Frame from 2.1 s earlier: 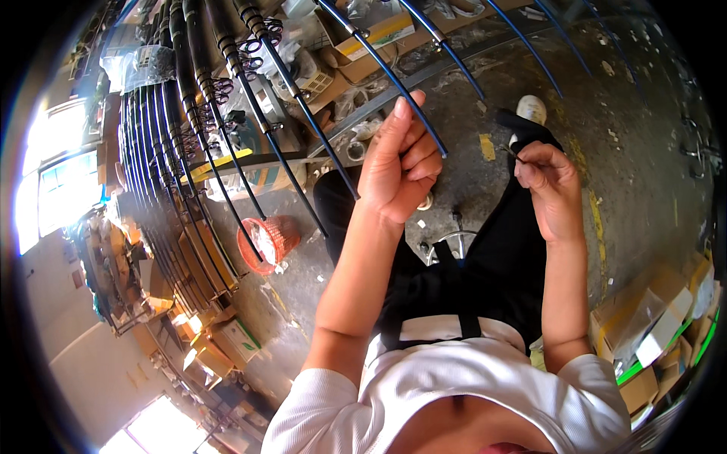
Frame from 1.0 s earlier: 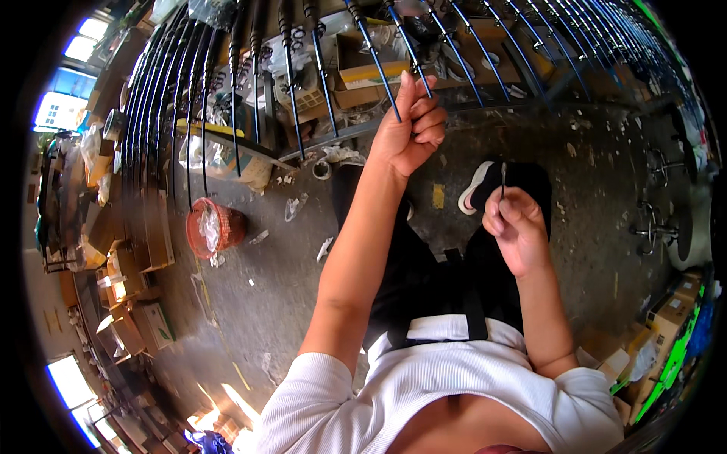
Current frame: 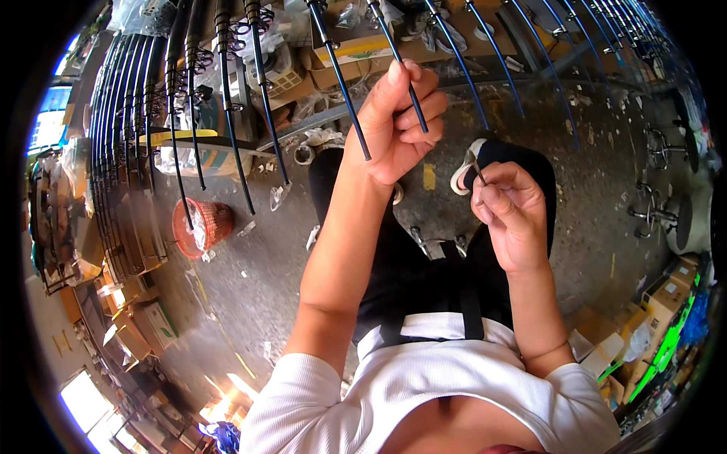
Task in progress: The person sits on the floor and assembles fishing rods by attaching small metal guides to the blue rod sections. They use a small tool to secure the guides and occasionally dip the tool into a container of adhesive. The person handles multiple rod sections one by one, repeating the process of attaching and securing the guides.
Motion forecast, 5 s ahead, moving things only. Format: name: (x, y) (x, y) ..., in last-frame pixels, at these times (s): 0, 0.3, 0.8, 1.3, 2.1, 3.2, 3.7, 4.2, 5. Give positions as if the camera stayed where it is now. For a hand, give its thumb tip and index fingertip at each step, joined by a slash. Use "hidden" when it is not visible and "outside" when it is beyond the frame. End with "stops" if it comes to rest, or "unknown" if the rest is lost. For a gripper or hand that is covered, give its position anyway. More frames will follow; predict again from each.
thin metal glue spatula: (478, 173) (472, 163) (466, 157) (466, 157) (470, 165) (505, 146) (501, 148) (498, 151) (540, 154)
blue fishing rod: (392, 45) (403, 62) (406, 73) (404, 72) (405, 82) (462, 81) (460, 83) (458, 82) (445, 64)
blue fishing rod: (457, 51) (457, 51) (457, 51) (457, 51) (457, 51) (457, 51) (457, 51) (457, 51) (494, 69)
left hand: (377, 65)/(411, 72) (384, 79)/(418, 88) (385, 79)/(415, 95) (385, 79)/(416, 93) (386, 80)/(427, 76) (435, 52)/(462, 72) (434, 54)/(459, 73) (434, 59)/(464, 67) (471, 52)/(500, 67)
right hand: (486, 194)/(485, 183) (483, 180)/(487, 171) (481, 175)/(486, 166) (482, 178)/(487, 166) (481, 178)/(484, 168) (521, 167)/(526, 161) unknown

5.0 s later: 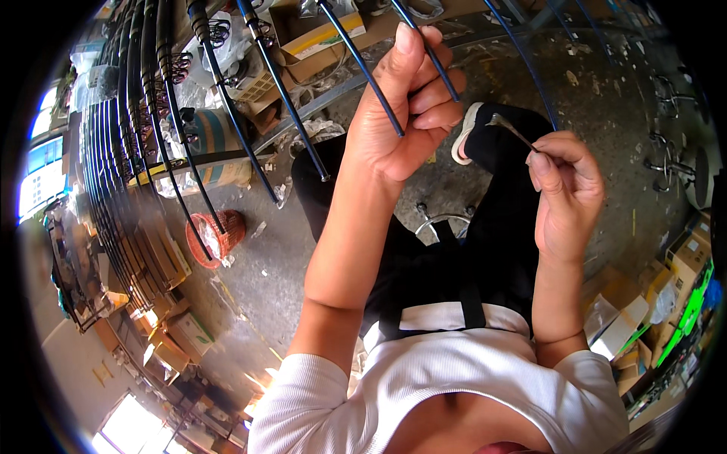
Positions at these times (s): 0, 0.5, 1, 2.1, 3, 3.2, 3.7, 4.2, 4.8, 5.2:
thin metal glue spatula: (515, 132) (494, 133) (493, 130) (570, 138) (551, 138) (547, 138) (538, 129) (568, 103) (567, 88) (562, 94)
blue fishing rod: (423, 40) (413, 42) (417, 48) outside stops
blue fishing rod: (521, 51) (521, 51) (521, 51) (513, 47) (513, 37) (511, 35) (517, 41) outside outside outside
blue fishing rod: (543, 25) (543, 25) (543, 25) (543, 25) (543, 25) (543, 25) (543, 25) (543, 25) (504, 3) (505, 1)
left hand: (384, 28)/(431, 35) (397, 47)/(438, 60) (399, 44)/(439, 53) (472, 46)/(508, 62) (484, 38)/(515, 63) (483, 40)/(513, 61) (486, 45)/(518, 42) (448, 5)/(488, 7) outside/(537, 17) outside/(538, 20)
right hand: (535, 158)/(539, 150) (523, 153)/(530, 145) (523, 150)/(529, 144) (584, 156)/(590, 150) unknown

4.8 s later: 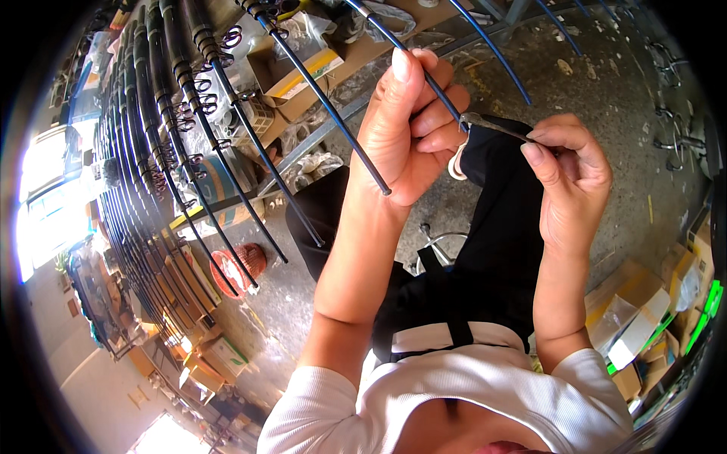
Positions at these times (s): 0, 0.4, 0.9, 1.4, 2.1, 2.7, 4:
thin metal glue spatula: (500, 128) (497, 135) (502, 137) (496, 133) (498, 135) (524, 139) (526, 116)
blue fishing rod: (402, 48) (399, 48) (399, 49) (409, 52) (416, 55) (404, 49) (381, 30)
blue fishing rod: (491, 43) (491, 43) (491, 43) (491, 43) (491, 43) (491, 43) (458, 15)
left hand: (380, 52)/(422, 67) (383, 56)/(421, 72) (382, 55)/(420, 62) (387, 57)/(424, 51) (369, 53)/(420, 62) (375, 48)/(423, 31) (420, 20)/(469, 32)
right hand: (526, 149)/(538, 138) (527, 151)/(538, 142) (531, 153)/(542, 145) (526, 150)/(536, 140) (527, 151)/(536, 142) (547, 152)/(552, 143) (557, 115)/(562, 109)

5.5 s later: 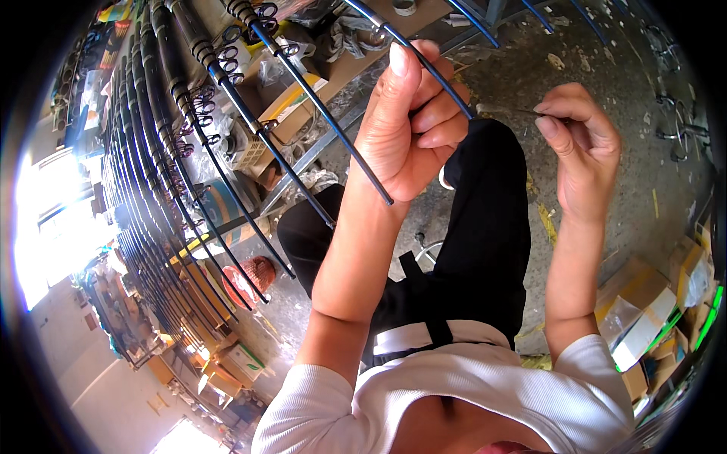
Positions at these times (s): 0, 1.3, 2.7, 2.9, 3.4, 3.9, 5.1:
thin metal glue spatula: (511, 110) (497, 115) (523, 89) (519, 63) (509, 72) (506, 76) (504, 78)
blue fishing rod: (403, 43) (406, 47) (375, 38) (369, 39) stops
blue fishing rod: (474, 22) (474, 22) (474, 22) (474, 22) outside (419, 0) (409, 12)
left hand: (380, 53)/(423, 53) (385, 53)/(414, 42) (355, 47)/(407, 44) (384, 24)/(431, 22) (413, 4)/(455, 12) (409, 5)/(452, 13) (421, 8)/outside
right hand: (541, 120)/(545, 110) (527, 122)/(530, 112) (552, 106)/(555, 100) (549, 85)/(554, 78) (542, 87)/(547, 76) (538, 89)/(543, 78) (536, 90)/(541, 80)

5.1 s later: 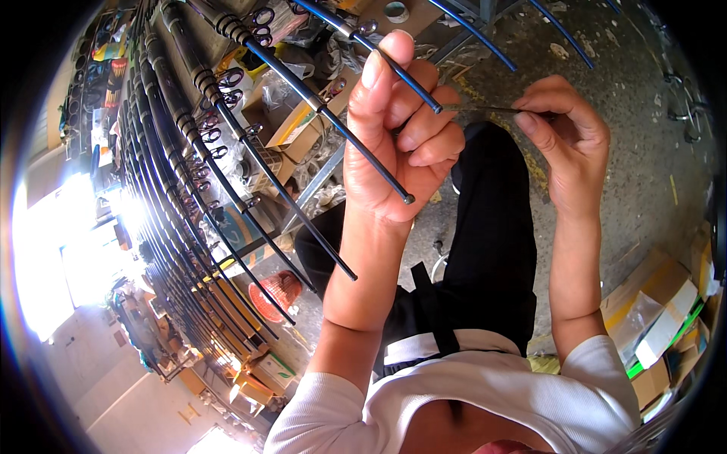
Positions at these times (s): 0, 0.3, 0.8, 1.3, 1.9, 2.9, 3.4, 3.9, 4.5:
thin metal glue spatula: (483, 109) (509, 115) (493, 203) (477, 312) hidden hidden hidden hidden hidden
blue fishing rod: (375, 49) (374, 50) (348, 79) hidden hidden hidden hidden hidden hidden
left hand: (365, 66)/(390, 39) (352, 67)/(392, 36) (416, 197)/(427, 206) (381, 281)/(391, 291) (350, 304)/(354, 304) (348, 297)/(355, 298) (340, 296)/(349, 299) (333, 328)/(338, 330) (316, 322)/(324, 320)
right hand: (520, 118)/(524, 106) (526, 127)/(530, 120) (520, 211)/(518, 207) (482, 317)/(484, 314) (147, 360)/(145, 362) (135, 306)/(135, 305) (148, 346)/(142, 341) (333, 377)/(324, 372) (332, 348)/(326, 345)

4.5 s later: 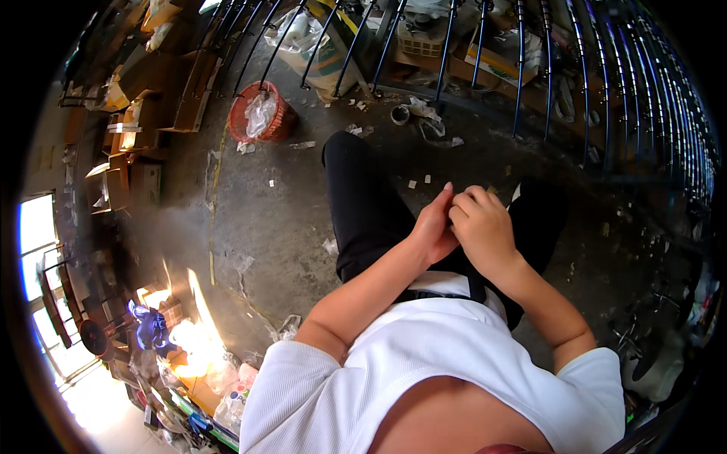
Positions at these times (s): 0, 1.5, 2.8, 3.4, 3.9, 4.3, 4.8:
blue fishing rod: hidden hidden hidden (453, 65) (453, 65) (453, 83) (452, 94)
small metal tip guide: hidden hidden hidden hidden (434, 155) (442, 131) (441, 129)
left hand: (449, 187)/(473, 195) (412, 198)/(416, 212) (407, 193)/(426, 198) (424, 188)/(437, 197) (425, 83)/(446, 102) (432, 53)/(455, 81) (440, 60)/(455, 84)
right hand: (460, 226)/(461, 218) (340, 182)/(327, 170) (416, 225)/(416, 222) (424, 212)/(426, 205) (430, 158)/(442, 154) (431, 135)/(454, 131) (431, 134)/(452, 129)

